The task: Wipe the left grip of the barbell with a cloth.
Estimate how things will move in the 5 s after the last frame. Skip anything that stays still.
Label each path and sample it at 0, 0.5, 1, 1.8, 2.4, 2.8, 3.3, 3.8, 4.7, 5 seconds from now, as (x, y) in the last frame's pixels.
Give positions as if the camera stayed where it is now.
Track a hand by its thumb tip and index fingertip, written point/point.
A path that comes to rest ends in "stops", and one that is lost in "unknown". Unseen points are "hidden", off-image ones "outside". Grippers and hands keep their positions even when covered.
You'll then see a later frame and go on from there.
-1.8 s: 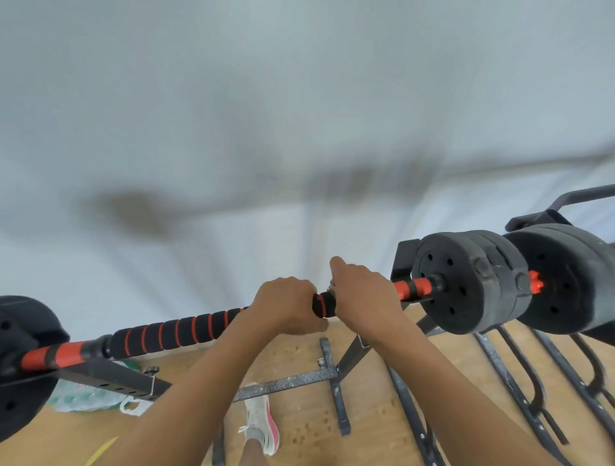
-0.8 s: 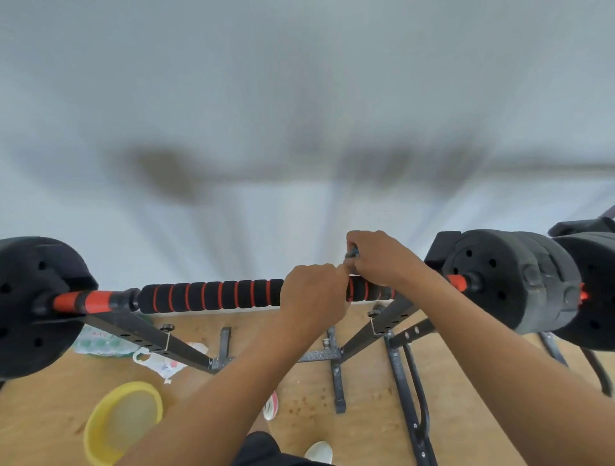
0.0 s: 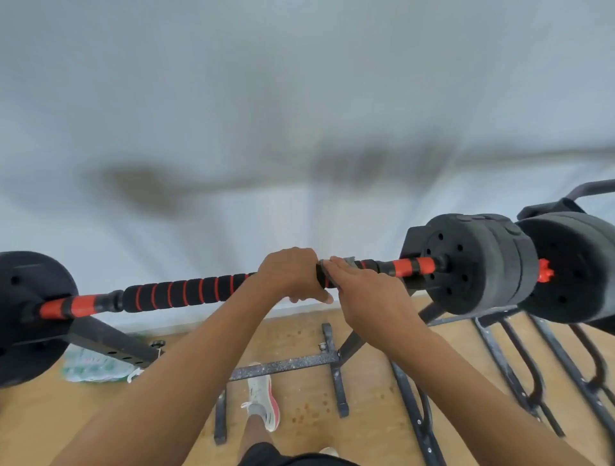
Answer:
blue-grey striped cloth: (344, 263) (351, 263) (349, 265) (345, 305) (342, 264) (342, 268) (344, 264) (344, 263) (347, 268) (345, 262)
barbell with black and red foam grip: (255, 285) (271, 285) (271, 287) (268, 283) (256, 283) (263, 292) stops
left hand: (331, 295)/(307, 289) (322, 298)/(308, 292) (321, 291)/(314, 293) (319, 298)/(309, 290) (316, 289)/(305, 284) (342, 297)/(330, 296) (334, 295)/(322, 295) (330, 277)/(324, 286) (327, 287)/(317, 288) (326, 291)/(317, 285)
right hand: (350, 287)/(324, 257) (345, 292)/(334, 264) (344, 295)/(335, 266) (355, 330)/(329, 302) (351, 266)/(349, 259) (358, 266)/(356, 257) (354, 260)/(353, 256) (360, 265)/(353, 256) (362, 265)/(359, 261) (354, 262)/(352, 258)

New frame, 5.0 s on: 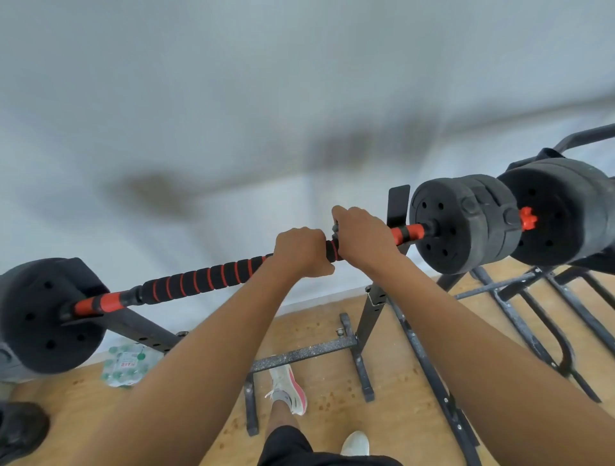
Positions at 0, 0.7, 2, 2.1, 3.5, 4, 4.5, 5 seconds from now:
blue-grey striped cloth: (335, 231) (342, 231) (337, 234) (338, 238) (354, 240) (353, 234) (362, 216) (355, 217)
barbell with black and red foam grip: (261, 268) (268, 268) (261, 263) (259, 263) (271, 256) (259, 258) stops
left hand: (323, 261)/(315, 257) (342, 276)/(321, 273) (321, 260)/(315, 253) (331, 268)/(317, 262) (326, 266)/(318, 261) (329, 260)/(317, 259) (326, 258)/(318, 258) (323, 257)/(313, 253)
right hand: (344, 230)/(342, 226) (349, 232)/(348, 229) (352, 236)/(336, 242) (355, 242)/(335, 239) (370, 275)/(338, 230) (349, 233)/(355, 231) (360, 211)/(365, 213) (353, 216)/(358, 216)

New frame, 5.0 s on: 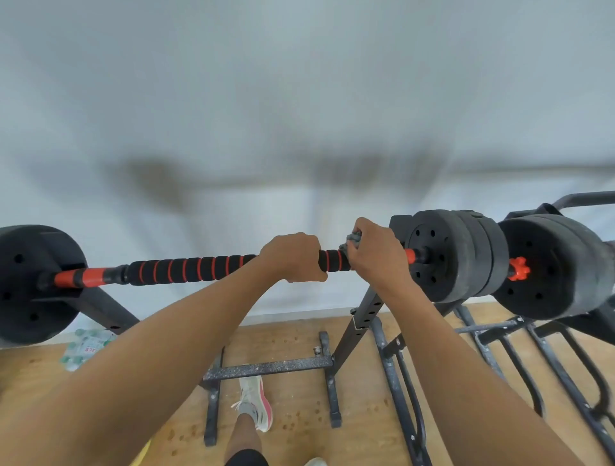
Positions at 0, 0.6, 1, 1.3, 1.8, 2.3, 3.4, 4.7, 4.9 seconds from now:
blue-grey striped cloth: (353, 239) (355, 245) (353, 250) (354, 249) (355, 249) (353, 246) (359, 249) (353, 256) (348, 239)
barbell with black and red foam grip: (247, 267) (254, 275) (251, 275) (253, 274) (255, 274) (254, 275) (259, 274) (252, 264) (252, 265)
left hand: (315, 274)/(305, 268) (326, 268)/(320, 268) (325, 275)/(318, 274) (331, 278)/(322, 271) (329, 267)/(324, 270) (317, 267)/(317, 266) (319, 265)/(318, 262) (334, 271)/(317, 260) (324, 268)/(314, 263)
right hand: (352, 238)/(356, 239) (356, 248)/(358, 247) (359, 253)/(359, 250) (358, 252)/(359, 250) (359, 252)/(360, 249) (360, 251)/(359, 247) (360, 252)/(347, 260) (375, 274)/(361, 237) (360, 243)/(347, 218)

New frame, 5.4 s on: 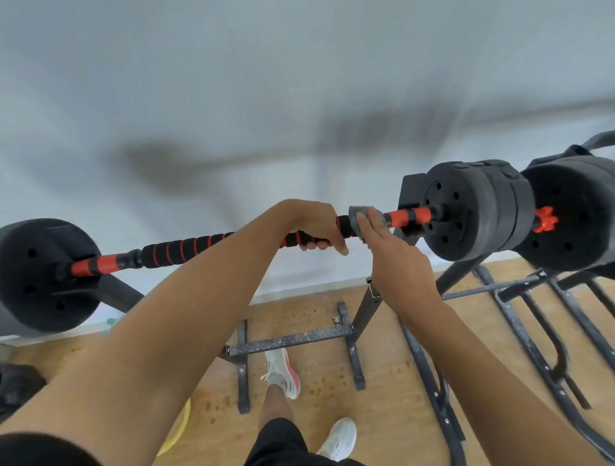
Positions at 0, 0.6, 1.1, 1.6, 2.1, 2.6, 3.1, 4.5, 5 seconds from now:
blue-grey striped cloth: (358, 217) (350, 218) (376, 211) (409, 216) (423, 223) (416, 215) hidden hidden hidden
barbell with black and red foam grip: (259, 240) (261, 239) (261, 241) (272, 246) (293, 248) (298, 251) (308, 255) (315, 251) (319, 253)
left hand: (346, 252)/(328, 246) (332, 249)/(319, 243) (359, 241)/(321, 243) (377, 240)/(356, 229) (382, 235)/(364, 227) (387, 232)/(363, 239) (380, 246)/(373, 246) (389, 241)/(380, 233) (380, 247)/(373, 247)
right hand: (386, 258)/(365, 211) (376, 256)/(356, 209) (394, 213)/(386, 192) (417, 225)/(410, 218) (427, 230)/(423, 226) (422, 220)/(418, 219) (418, 225)/(418, 220) (433, 227)/(420, 222) (427, 223)/(422, 215)

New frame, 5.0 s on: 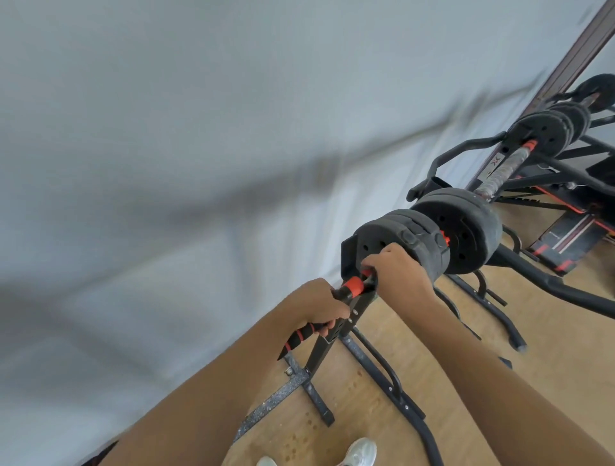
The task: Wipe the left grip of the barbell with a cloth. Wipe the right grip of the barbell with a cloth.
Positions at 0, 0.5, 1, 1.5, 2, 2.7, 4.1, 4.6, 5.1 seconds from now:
blue-grey striped cloth: hidden hidden hidden (366, 270) (337, 287) (357, 306) outside outside outside
barbell with black and red foam grip: (286, 344) (281, 344) (281, 333) (286, 336) (278, 344) (274, 346) hidden hidden (433, 256)
left hand: (343, 314)/(336, 316) (347, 304)/(335, 313) (344, 305)/(333, 311) (351, 296)/(331, 300) (344, 295)/(337, 309) (346, 300)/(332, 300) outside outside outside
right hand: (372, 276)/(365, 269) (382, 277)/(368, 272) (386, 279)/(372, 271) (366, 278)/(364, 256) (342, 290)/(329, 278) (361, 308)/(351, 289) outside outside outside

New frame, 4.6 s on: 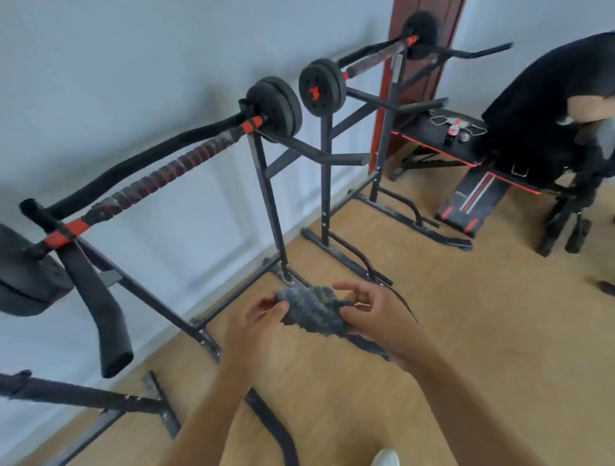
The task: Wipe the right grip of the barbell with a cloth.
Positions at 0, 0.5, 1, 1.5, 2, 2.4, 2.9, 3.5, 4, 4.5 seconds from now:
blue-grey striped cloth: (313, 309) (272, 246) (202, 207) (171, 182) (175, 174) (162, 177) (153, 175) (131, 191) (118, 197) (41, 238)
left hand: (285, 302)/(291, 301) (257, 268)/(252, 262) (171, 207)/(169, 193) (154, 221)/(148, 203) (166, 172)/(166, 180) (147, 166)/(148, 172) (129, 183)/(123, 188) (111, 190)/(114, 194) (99, 189)/(110, 195) (70, 224)/(61, 220)
right hand: (340, 307)/(331, 285) (276, 220)/(264, 222) (202, 205)/(201, 205) (175, 168)/(159, 158) (167, 153)/(152, 145) (163, 158)/(172, 164) (154, 155)/(158, 153) (129, 146)/(117, 152) (97, 186)/(95, 182) (143, 152)/(138, 152)

